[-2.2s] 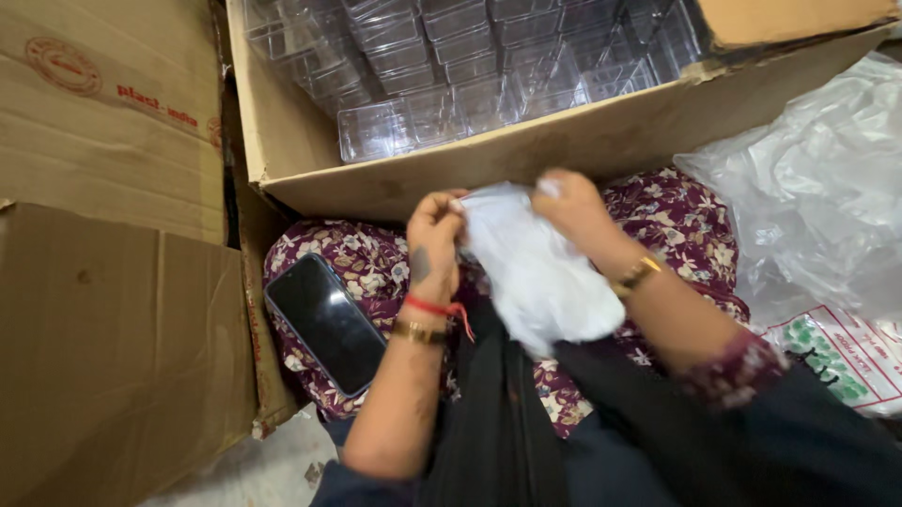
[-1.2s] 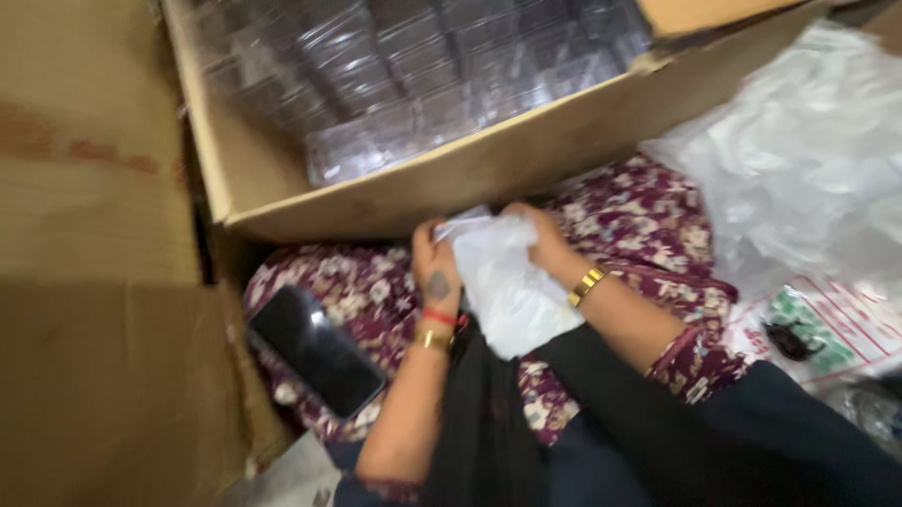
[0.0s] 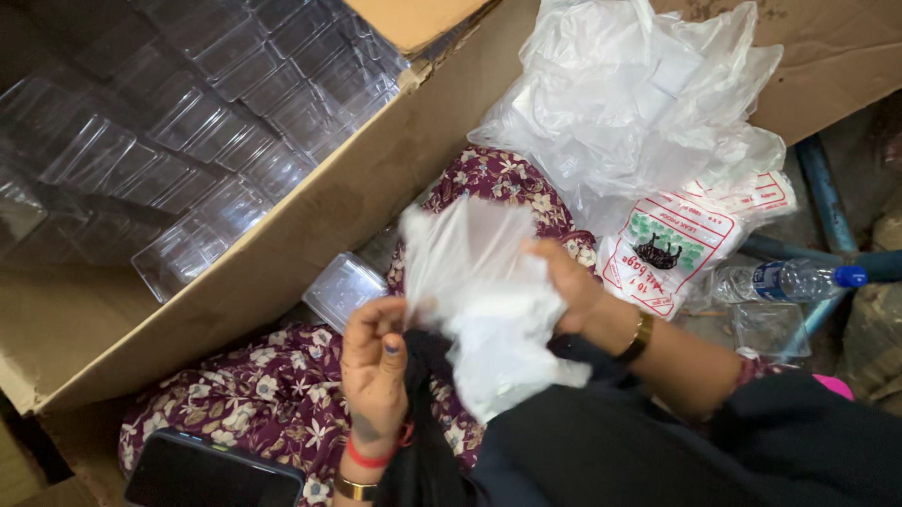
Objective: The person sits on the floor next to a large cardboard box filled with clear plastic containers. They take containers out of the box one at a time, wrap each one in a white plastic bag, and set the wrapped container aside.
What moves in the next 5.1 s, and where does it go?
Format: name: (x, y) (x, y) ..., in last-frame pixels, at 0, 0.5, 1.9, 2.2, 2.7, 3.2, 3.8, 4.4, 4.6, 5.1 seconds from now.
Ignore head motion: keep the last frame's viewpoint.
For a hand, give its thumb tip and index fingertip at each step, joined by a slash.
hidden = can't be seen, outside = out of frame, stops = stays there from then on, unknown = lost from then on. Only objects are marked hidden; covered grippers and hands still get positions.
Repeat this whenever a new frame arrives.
bunch of white plastic bags: (489, 303) (496, 285) (442, 304) (405, 294) (406, 294) (401, 333) (589, 271) (420, 296) (421, 311) (432, 306)
left hand: (394, 341)/(394, 311) (379, 329)/(361, 296) (341, 287)/(332, 282) (325, 273)/(313, 270) (330, 274)/(317, 262) (305, 310)/(306, 301) (319, 296)/(296, 289) (352, 266)/(351, 269) (375, 290)/(351, 279) (353, 281)/(357, 283)
right hand: (525, 245)/(489, 256) (564, 220)/(540, 207) (406, 254)/(409, 252) (378, 240)/(369, 231) (374, 239)/(365, 240) (398, 302)/(395, 301) (597, 183)/(585, 203) (367, 194)/(367, 230) (369, 220)/(370, 247) (376, 255)/(378, 255)

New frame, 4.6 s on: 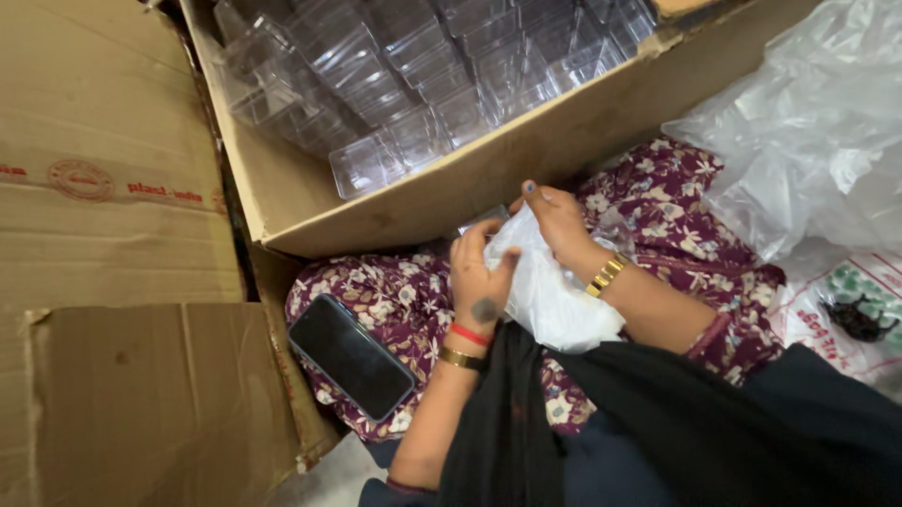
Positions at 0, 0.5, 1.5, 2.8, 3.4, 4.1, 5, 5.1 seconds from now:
bunch of white plastic bags: (547, 286) (552, 287) (527, 261) (584, 330) (873, 275) (841, 257) (545, 261) (545, 261)
left hand: (517, 249)/(497, 232) (487, 236)/(489, 240) (452, 213)/(448, 204) (497, 242)/(502, 242) (490, 229)/(447, 214) (489, 215)/(467, 211) (495, 230)/(492, 231) (492, 231)/(493, 230)
right hand: (526, 184)/(515, 210) (517, 220)/(517, 220) (517, 210)/(522, 211) (587, 305)/(584, 285) outside outside/(901, 195) (514, 215)/(512, 216) (512, 215)/(510, 216)

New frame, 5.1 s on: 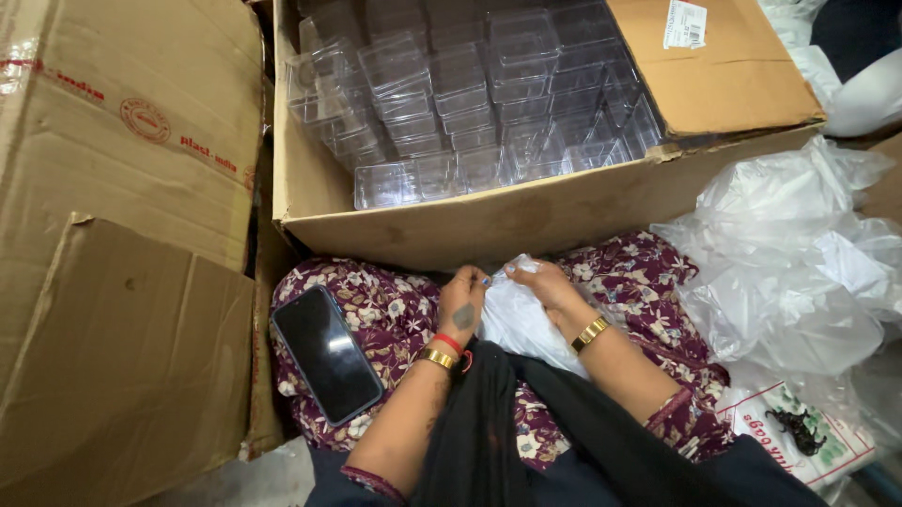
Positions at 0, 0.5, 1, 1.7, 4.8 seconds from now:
bunch of white plastic bags: (524, 318) (519, 319) (521, 312) (515, 286) (741, 342)
left hand: (483, 278)/(484, 278) (485, 271)/(485, 278) (449, 258)/(454, 249) (462, 236)/(464, 231) (137, 282)/(174, 226)
right hand: (505, 268)/(502, 269) (511, 255)/(507, 267) (511, 273)/(510, 281) (499, 231)/(509, 227) (774, 282)/(774, 276)

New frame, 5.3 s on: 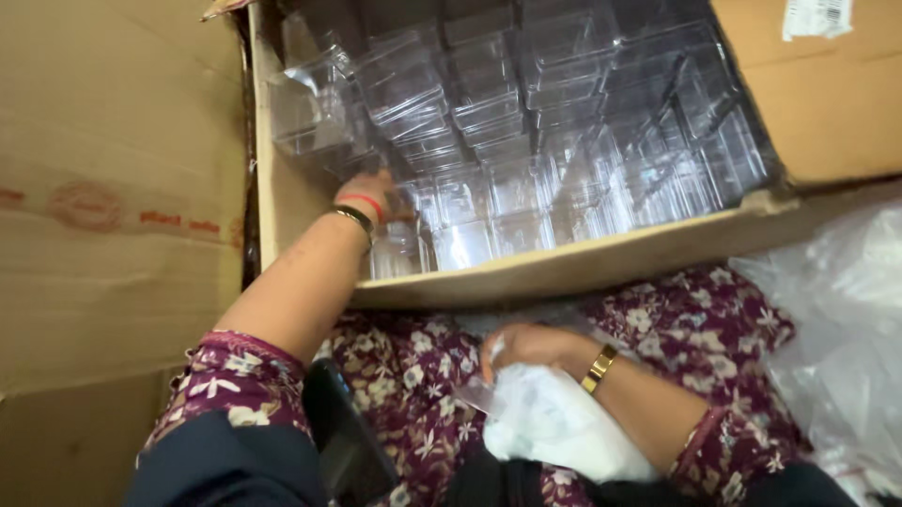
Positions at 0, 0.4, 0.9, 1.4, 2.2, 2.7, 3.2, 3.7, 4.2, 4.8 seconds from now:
bunch of white plastic bags: (557, 420) (557, 418) (564, 410) (558, 401) (552, 407) (552, 400) (552, 398) (551, 397) (554, 399) (556, 385)
stack of clear plastic containers: (411, 201) (411, 201) (411, 201) (409, 203) (413, 206) (413, 206) (405, 208) (461, 253) (469, 259) (461, 252)
left hand: (415, 217)/(386, 186) (400, 233)/(387, 216) (361, 217)/(357, 204) (416, 218)/(405, 226) (420, 208)/(405, 219) (411, 204)/(391, 212) (398, 205)/(380, 212) (452, 235)/(436, 225) (459, 257)/(443, 236) (448, 238)/(453, 212)
right hand: (491, 379)/(484, 385) (503, 366)/(494, 373) (504, 356)/(492, 362) (504, 345)/(491, 344) (502, 346)/(492, 332) (510, 347)/(494, 329) (505, 349)/(483, 341) (508, 345)/(487, 337) (506, 343)/(486, 334) (501, 334)/(486, 322)

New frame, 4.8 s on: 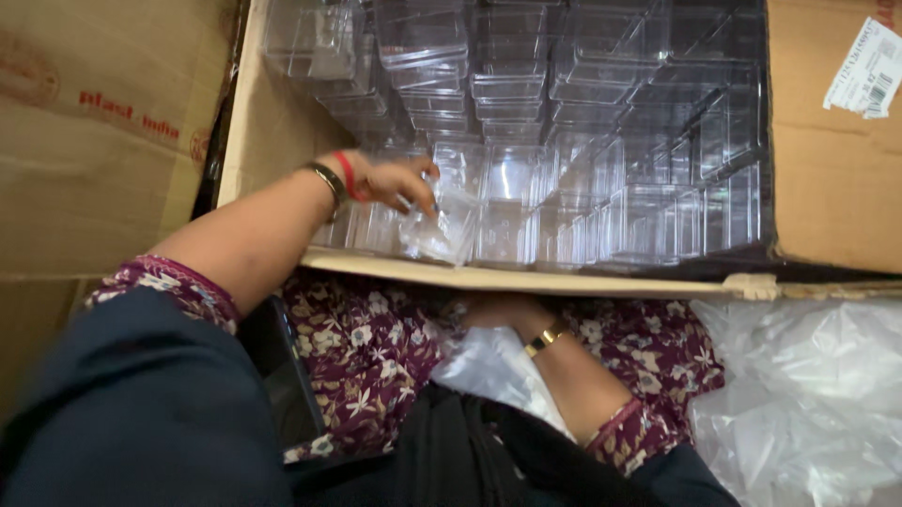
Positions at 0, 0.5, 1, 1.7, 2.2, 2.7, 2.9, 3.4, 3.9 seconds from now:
bunch of white plastic bags: (496, 373) (573, 374) (575, 387) (531, 376) (555, 378) (595, 377) (593, 381) (585, 379) (586, 371)
stack of clear plastic containers: (440, 228) (427, 386) (494, 326) (485, 296) (482, 310) stops
left hand: (430, 210)/(443, 183) (353, 427)/(397, 260) (488, 338)/(472, 284) (482, 292)/(473, 268) (464, 303)/(440, 271) (463, 151)/(442, 158) (450, 173)/(433, 174) (494, 171)/(481, 176) (506, 172)/(477, 164)
right hand: (458, 313)/(447, 298) (551, 312)/(545, 296) (534, 342)/(522, 332) (488, 316)/(487, 314) (519, 322)/(522, 318) (540, 330)/(518, 322) (540, 335)/(517, 326) (530, 336)/(507, 319) (524, 332)/(503, 310)

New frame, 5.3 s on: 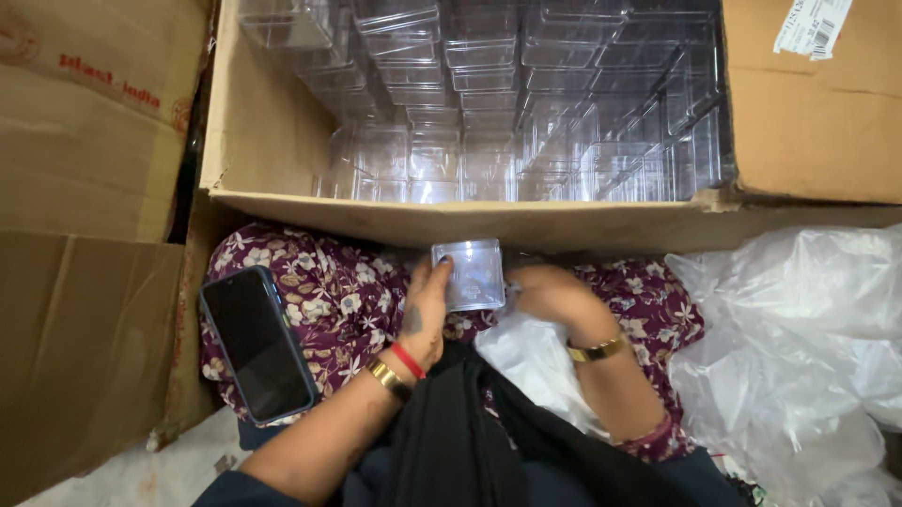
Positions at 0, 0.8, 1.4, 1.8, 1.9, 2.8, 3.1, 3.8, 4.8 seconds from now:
bunch of white plastic bags: (536, 363) (539, 358) (535, 364) (535, 360) (534, 357) (593, 388) (575, 360) (539, 392) (539, 488)
stack of clear plastic containers: (550, 155) (550, 155) (550, 155) (552, 136) (551, 136) (492, 302) (465, 307) (488, 264) (471, 276)
left hand: (445, 267)/(450, 252) (523, 100)/(526, 74) (447, 188)/(470, 162) (556, 137)/(537, 140) (556, 132)/(540, 139) (413, 328)/(444, 212) (436, 315)/(434, 285) (463, 260)/(451, 231) (505, 404)/(509, 403)
right hand: (519, 301)/(513, 288) (524, 295)/(520, 289) (508, 311)/(500, 287) (501, 308)/(490, 283) (501, 308)/(490, 282) (510, 295)/(502, 284) (528, 310)/(511, 298) (515, 325)/(514, 305) (543, 430)/(538, 398)

